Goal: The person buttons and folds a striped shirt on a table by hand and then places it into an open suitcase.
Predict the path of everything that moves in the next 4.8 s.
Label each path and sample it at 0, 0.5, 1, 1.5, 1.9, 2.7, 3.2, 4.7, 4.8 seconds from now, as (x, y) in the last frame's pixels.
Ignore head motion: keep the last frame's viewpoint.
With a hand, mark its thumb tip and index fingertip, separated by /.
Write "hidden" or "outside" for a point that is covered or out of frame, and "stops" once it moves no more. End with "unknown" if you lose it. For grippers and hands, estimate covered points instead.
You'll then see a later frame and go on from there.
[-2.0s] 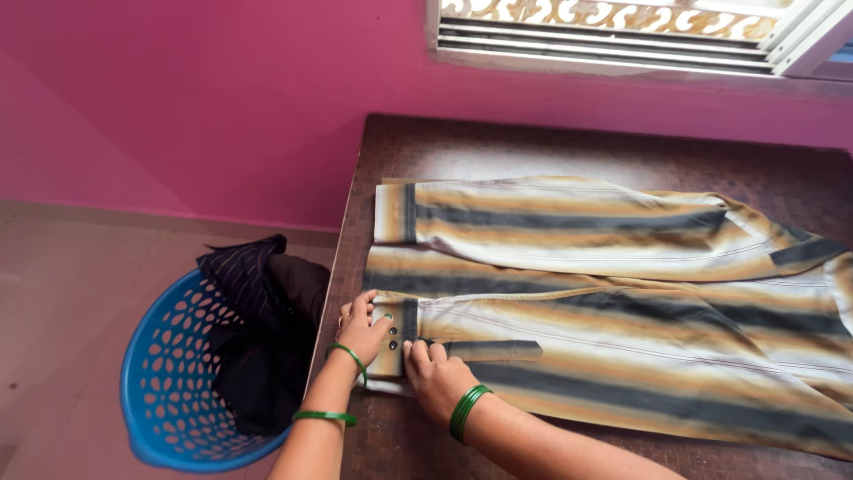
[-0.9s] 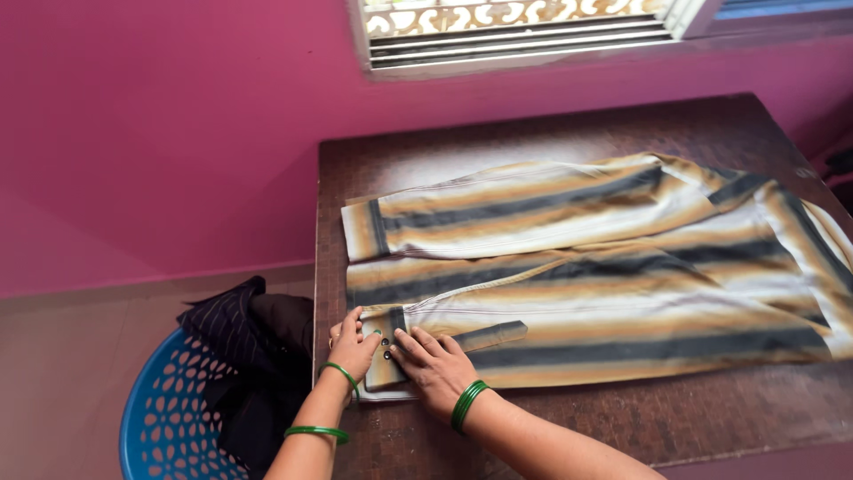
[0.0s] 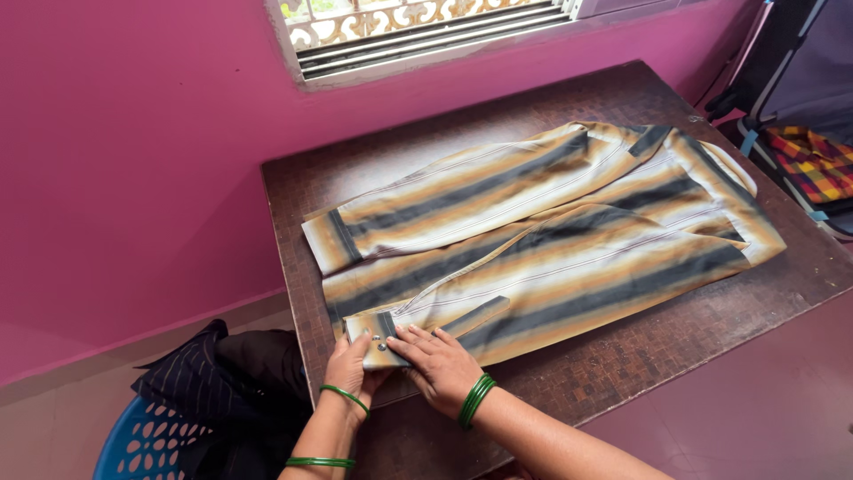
left hand: (365, 330)/(370, 321) (351, 338)/(356, 322) (348, 344)/(349, 323) (334, 341)/(314, 315) (413, 337)/(403, 300) (405, 341)/(391, 304) (399, 346)/(390, 303) (394, 258)/(377, 229) (393, 258)/(376, 227)
right hand: (404, 371)/(390, 338) (434, 362)/(394, 327) (436, 363)/(403, 338) (421, 388)/(405, 347) (417, 398)/(410, 349) (420, 395)/(407, 344) (489, 330)/(482, 290) (418, 274)/(411, 241) (419, 268)/(413, 236)

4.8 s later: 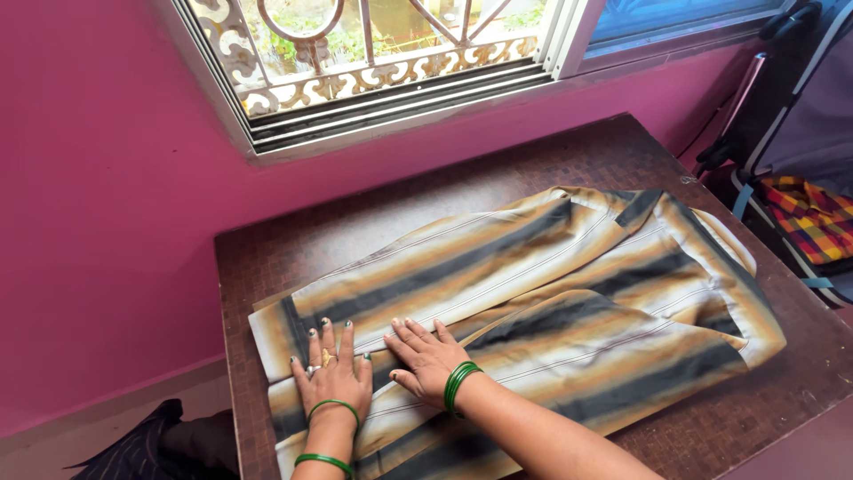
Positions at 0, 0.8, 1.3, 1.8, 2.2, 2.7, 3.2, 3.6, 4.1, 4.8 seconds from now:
striped long-sleeve shirt: (517, 323) (519, 314) (515, 316) (518, 306) (518, 299) (526, 289) (528, 285) (523, 290) (514, 297) (516, 297)
left hand: (365, 360)/(346, 321) (364, 357)/(345, 320) (366, 357)/(349, 320) (510, 325)/(493, 285) (544, 320)/(529, 282) stops
right hand: (394, 377)/(388, 334) (487, 311)/(482, 277) (536, 309)/(536, 275) (537, 308)/(537, 275) (573, 317)/(567, 284) (571, 300)/(565, 265) (575, 269)/(580, 234) (570, 281)/(568, 247) (581, 316)/(579, 280) (583, 314)/(578, 277)

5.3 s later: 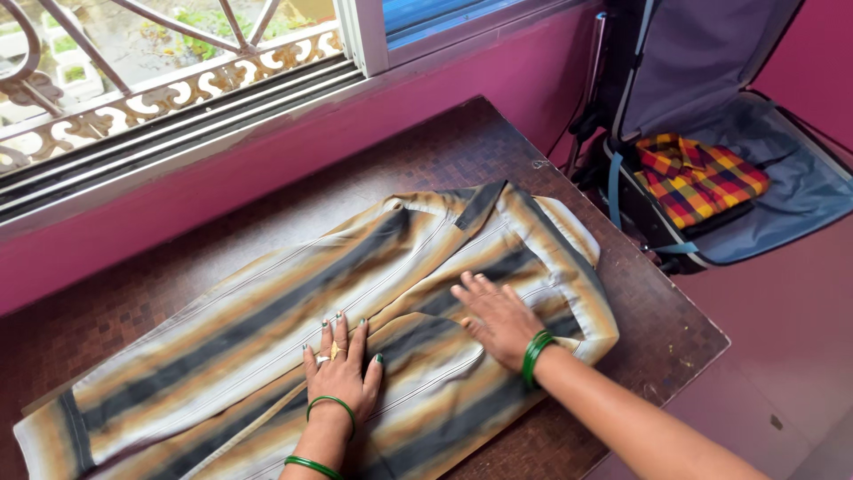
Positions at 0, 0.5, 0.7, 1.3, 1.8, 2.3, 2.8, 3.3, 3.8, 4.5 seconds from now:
striped long-sleeve shirt: (344, 347) (377, 334) (385, 328) (385, 316) (389, 309) (393, 298) stops
left hand: (378, 360)/(362, 320) (501, 313)/(482, 272) (502, 309)/(482, 270) (507, 299)/(482, 261) (519, 292)/(494, 252) (524, 277)/(494, 240) stops
right hand: (462, 324)/(455, 285) (514, 317)/(507, 276) (516, 298)/(509, 273) (506, 273)/(499, 238) (506, 256)/(498, 226) (501, 236)/(494, 204) (504, 238)/(500, 205) (481, 241)/(472, 211) (495, 217)/(492, 188) (514, 243)/(513, 206)

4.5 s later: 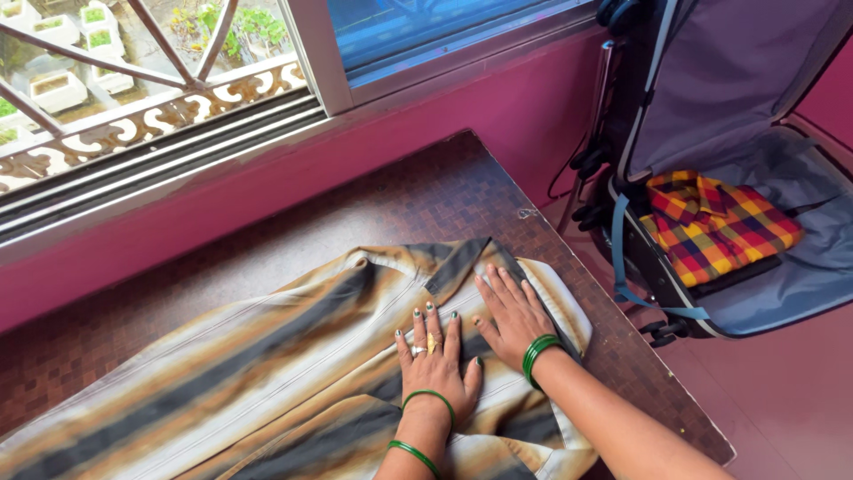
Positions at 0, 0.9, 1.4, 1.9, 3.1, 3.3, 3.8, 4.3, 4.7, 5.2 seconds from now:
striped long-sleeve shirt: (320, 379) (313, 390) (299, 421) (287, 472) outside outside (282, 479) (277, 479) stops
left hand: (477, 363)/(450, 315) (468, 363)/(447, 321) (369, 421)/(338, 383) outside/(240, 472) outside outside outside outside outside outside
right hand: (478, 319)/(480, 275) (477, 380)/(485, 327) (398, 455)/(399, 390) outside/(328, 447) outside outside outside outside outside outside

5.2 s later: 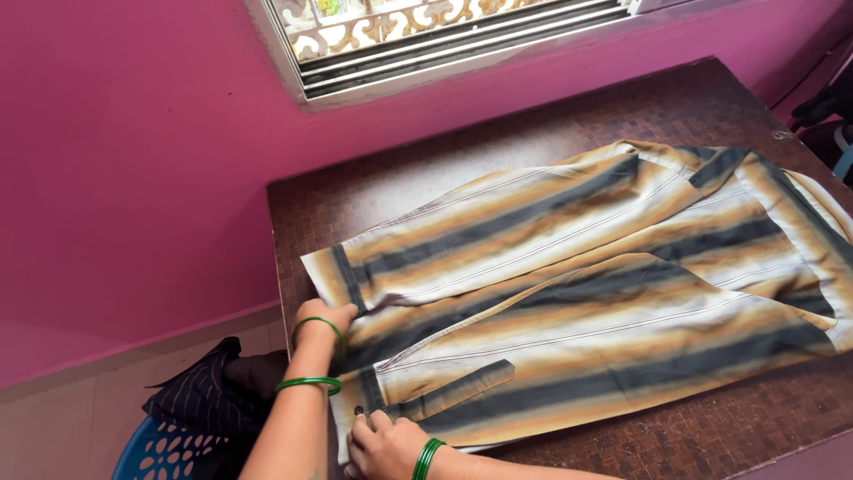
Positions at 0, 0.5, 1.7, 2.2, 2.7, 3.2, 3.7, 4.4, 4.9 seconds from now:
striped long-sleeve shirt: (576, 296) (584, 292) (649, 269) (628, 256) stops
left hand: (353, 310)/(332, 313) (338, 285)/(341, 287) (504, 213)/(475, 183) (539, 218)/(507, 188) (536, 209)/(529, 188) (565, 264)/(551, 248) (559, 255)/(548, 237) (565, 305)/(532, 262) (569, 303)/(541, 257)
right hand: (358, 465)/(358, 437) (376, 430)/(360, 409) (574, 354)/(568, 348) (618, 335)/(601, 318) (621, 347)/(614, 327) (628, 334)/(625, 308) (597, 275)/(591, 255) (553, 252)/(557, 243) (565, 245)/(566, 248)

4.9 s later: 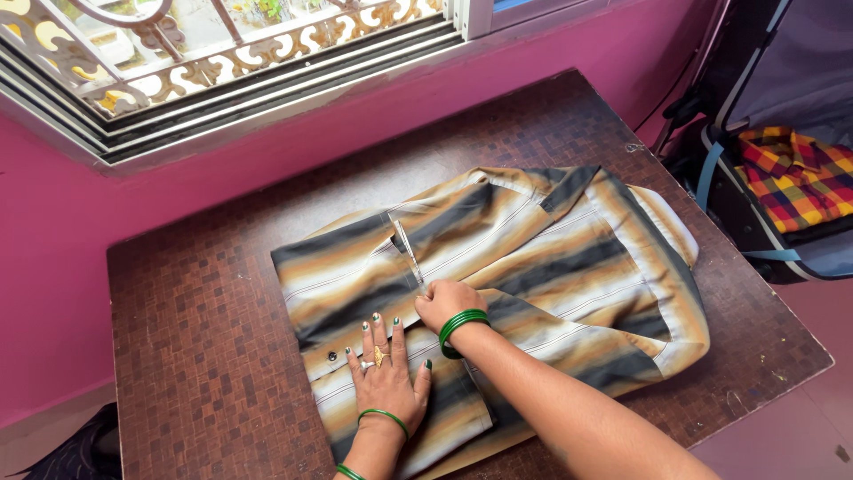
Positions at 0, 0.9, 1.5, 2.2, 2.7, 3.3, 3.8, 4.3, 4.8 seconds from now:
striped long-sleeve shirt: (486, 301) (483, 300) (490, 299) (486, 282) (482, 274) (474, 273) (485, 282) (490, 289) (480, 303)
right hand: (422, 301)/(428, 302) (393, 323)/(384, 296) (375, 308)/(365, 267) (328, 276)/(312, 241) (305, 317)/(276, 299) (290, 277)/(272, 252) (351, 272)/(343, 239) (375, 311)/(370, 273) (423, 379)/(405, 332)

